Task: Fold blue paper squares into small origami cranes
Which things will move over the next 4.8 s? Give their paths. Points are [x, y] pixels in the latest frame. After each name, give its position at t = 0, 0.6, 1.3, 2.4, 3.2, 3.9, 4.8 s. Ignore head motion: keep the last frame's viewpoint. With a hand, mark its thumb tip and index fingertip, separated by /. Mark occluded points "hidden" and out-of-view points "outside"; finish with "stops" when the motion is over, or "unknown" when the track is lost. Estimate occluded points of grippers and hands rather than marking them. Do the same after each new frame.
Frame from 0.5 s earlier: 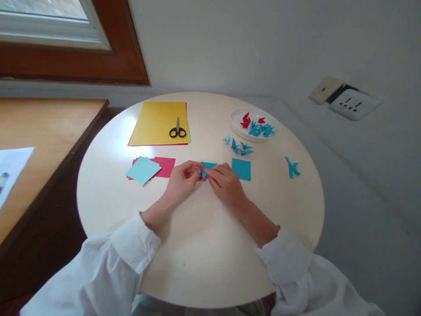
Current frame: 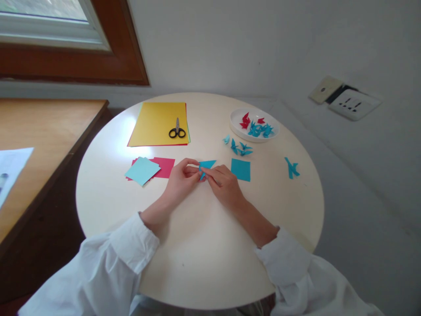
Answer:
right hand: [208, 174]/[199, 170] [208, 169]/[211, 171] [209, 171]/[209, 174] [209, 174]/[206, 176] [208, 174]/[207, 176] [208, 173]/[207, 175] [213, 170]/[213, 172]

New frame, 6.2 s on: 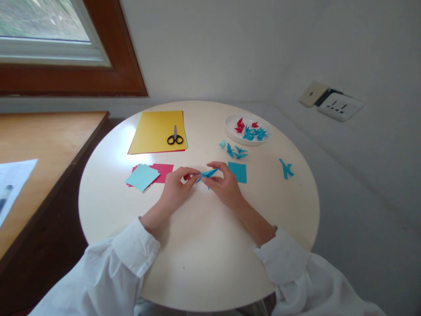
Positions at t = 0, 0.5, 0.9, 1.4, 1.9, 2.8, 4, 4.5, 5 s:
partly folded blue paper crane: [207, 175] [209, 178] [209, 177] [210, 179] [210, 181] stops
left hand: [197, 176]/[201, 175] [201, 176]/[200, 178] [202, 176]/[200, 179] [205, 178]/[202, 182] [199, 186]/[200, 186] [199, 190]/[194, 189] [202, 189]/[192, 187] [199, 190]/[192, 188] [198, 188]/[192, 187]
right hand: [204, 176]/[207, 168] [205, 178]/[209, 175] [204, 176]/[207, 176] [206, 175]/[208, 178] [204, 178]/[206, 181] [203, 181]/[206, 184] stops

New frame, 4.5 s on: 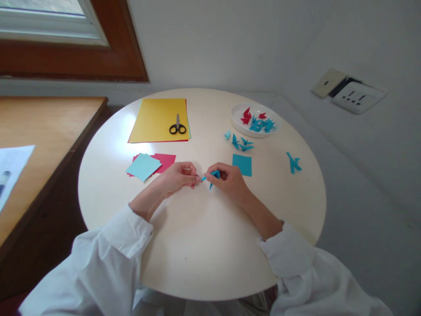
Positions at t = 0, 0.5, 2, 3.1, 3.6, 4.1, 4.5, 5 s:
partly folded blue paper crane: [212, 176] [213, 176] [212, 176] [207, 175] [209, 173] [208, 166] stops
left hand: [202, 181]/[195, 179] [202, 179]/[196, 178] [209, 180]/[202, 188] [199, 179]/[200, 185] [205, 173]/[202, 182] [202, 171]/[204, 176] stops
right hand: [207, 174]/[209, 178] [207, 174]/[209, 178] [205, 174]/[207, 178] [206, 172]/[206, 171] [206, 170]/[206, 172] [209, 168]/[207, 170] stops

